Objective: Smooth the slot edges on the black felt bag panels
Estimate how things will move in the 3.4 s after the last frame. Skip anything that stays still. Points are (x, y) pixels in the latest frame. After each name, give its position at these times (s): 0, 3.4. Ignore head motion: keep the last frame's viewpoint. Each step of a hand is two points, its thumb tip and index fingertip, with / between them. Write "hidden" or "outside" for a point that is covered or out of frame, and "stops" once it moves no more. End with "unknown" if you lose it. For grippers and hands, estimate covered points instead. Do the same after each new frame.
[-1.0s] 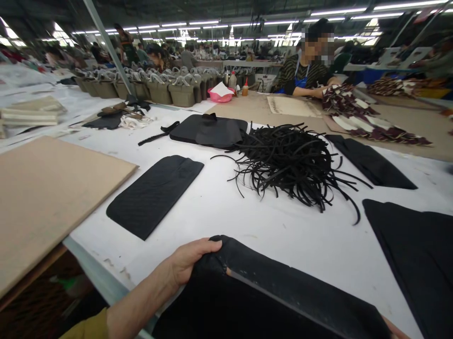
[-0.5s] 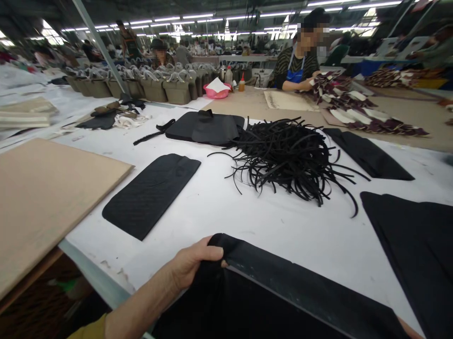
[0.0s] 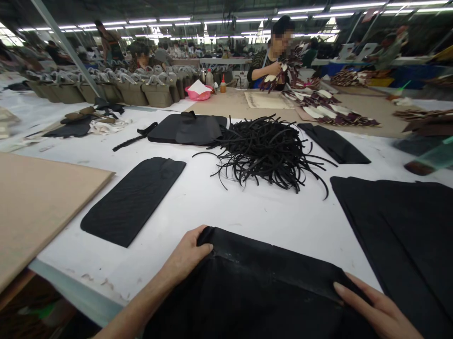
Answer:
black felt bag panel with slot: (255, 303) (257, 314)
right hand: (339, 282)/(325, 275) (334, 337)/outside

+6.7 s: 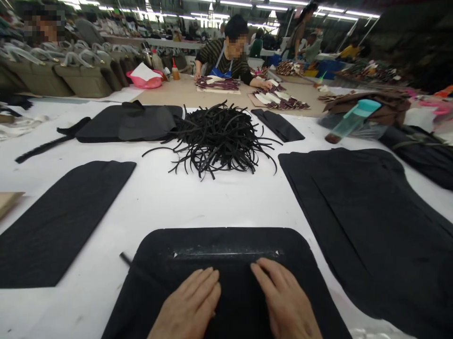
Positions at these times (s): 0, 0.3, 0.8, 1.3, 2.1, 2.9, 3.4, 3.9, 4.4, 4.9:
thin black strip: (152, 279) (162, 260) (132, 282) (113, 287) (172, 317) (229, 251) (229, 248) stops
left hand: (200, 298)/(216, 284) (211, 295)/(230, 275) (176, 300)/(200, 271) (160, 297)/(183, 271) (219, 330)/(224, 338) (172, 248)/(171, 257) (170, 246)/(171, 254) (170, 247)/(169, 254) (171, 258)/(187, 247) unknown
right hand: (274, 283)/(254, 265) (244, 278)/(229, 261) (277, 281)/(253, 263) (290, 282)/(270, 262) unknown

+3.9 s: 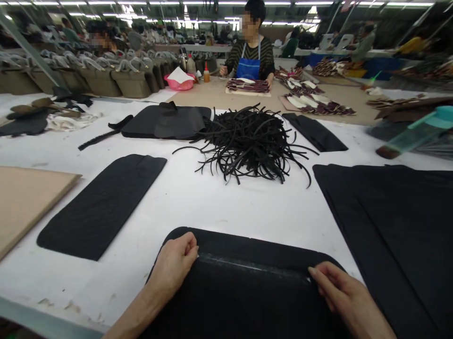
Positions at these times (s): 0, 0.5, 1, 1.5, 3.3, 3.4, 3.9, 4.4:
left hand: (194, 246)/(193, 254) (195, 258)/(210, 250) unknown
right hand: (310, 268)/(320, 290) (315, 269)/(320, 286) (316, 271)/(323, 287) (315, 270)/(326, 285) (335, 303)/(306, 275) (333, 303)/(305, 274) (333, 295)/(310, 270) (286, 259)/(280, 246)

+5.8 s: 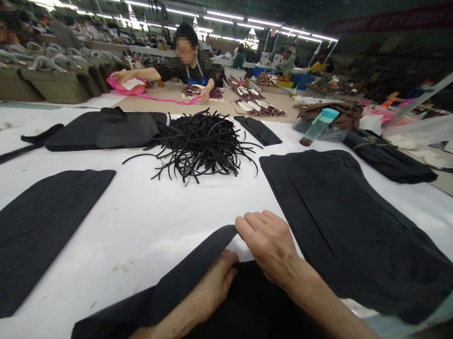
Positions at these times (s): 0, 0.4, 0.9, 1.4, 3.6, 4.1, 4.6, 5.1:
black felt bag panel with slot: (212, 297) (200, 294) (210, 292) (203, 296) (215, 285) (212, 289) (212, 289) (206, 295)
left hand: (231, 270)/(241, 270) (232, 266)/(235, 270) (164, 268)/(170, 278) (181, 267)/(192, 267) (197, 286)/(221, 270) (237, 270)/(255, 255) (244, 271)/(260, 253) (246, 277)/(257, 256)
right hand: (242, 227)/(241, 236) (249, 254)/(234, 246) (251, 257)/(246, 267) (216, 262)/(208, 267) (277, 256)/(264, 252) (268, 249)/(267, 253) (269, 249)/(269, 252) (269, 257)/(262, 248)

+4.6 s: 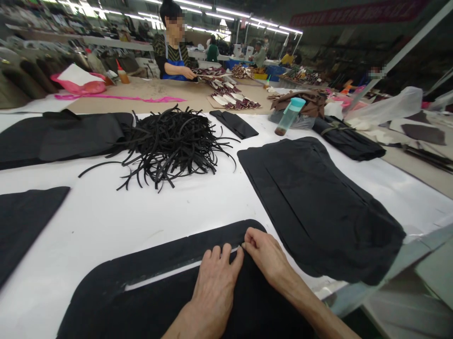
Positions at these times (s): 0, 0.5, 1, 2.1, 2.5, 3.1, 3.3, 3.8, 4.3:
black felt bag panel with slot: (195, 299) (187, 308) (182, 309) (178, 308) (181, 305) (175, 307) (177, 307) (179, 305) (182, 303)
left hand: (227, 272)/(242, 250) (227, 280)/(237, 256) (131, 329)/(148, 297) (114, 296)/(134, 288) (130, 286)/(137, 287) (128, 278)/(139, 277) (131, 277)/(138, 277) (129, 275)/(136, 282) (129, 273)/(135, 280)
right hand: (250, 245)/(250, 248) (248, 255)/(242, 246) (169, 293)/(149, 293) (159, 279)/(149, 284) (159, 272)/(153, 281) (196, 256)/(192, 261) (206, 251)/(205, 259) (208, 249)/(207, 259) (210, 244)/(209, 254)

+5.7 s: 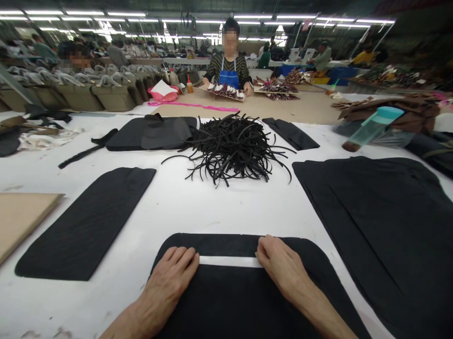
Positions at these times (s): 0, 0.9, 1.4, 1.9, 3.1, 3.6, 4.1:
left hand: (188, 265)/(201, 257) (227, 273)/(243, 254) (246, 275)/(252, 257) (257, 272)/(271, 254) (234, 272)/(245, 258) (256, 289)/(267, 270) (229, 303)/(239, 287)
right hand: (264, 249)/(262, 259) (261, 249)/(259, 257) (283, 254)/(285, 261) (286, 254)/(284, 254) (310, 259)/(302, 261) (290, 288)/(277, 274) (305, 291)/(282, 271)

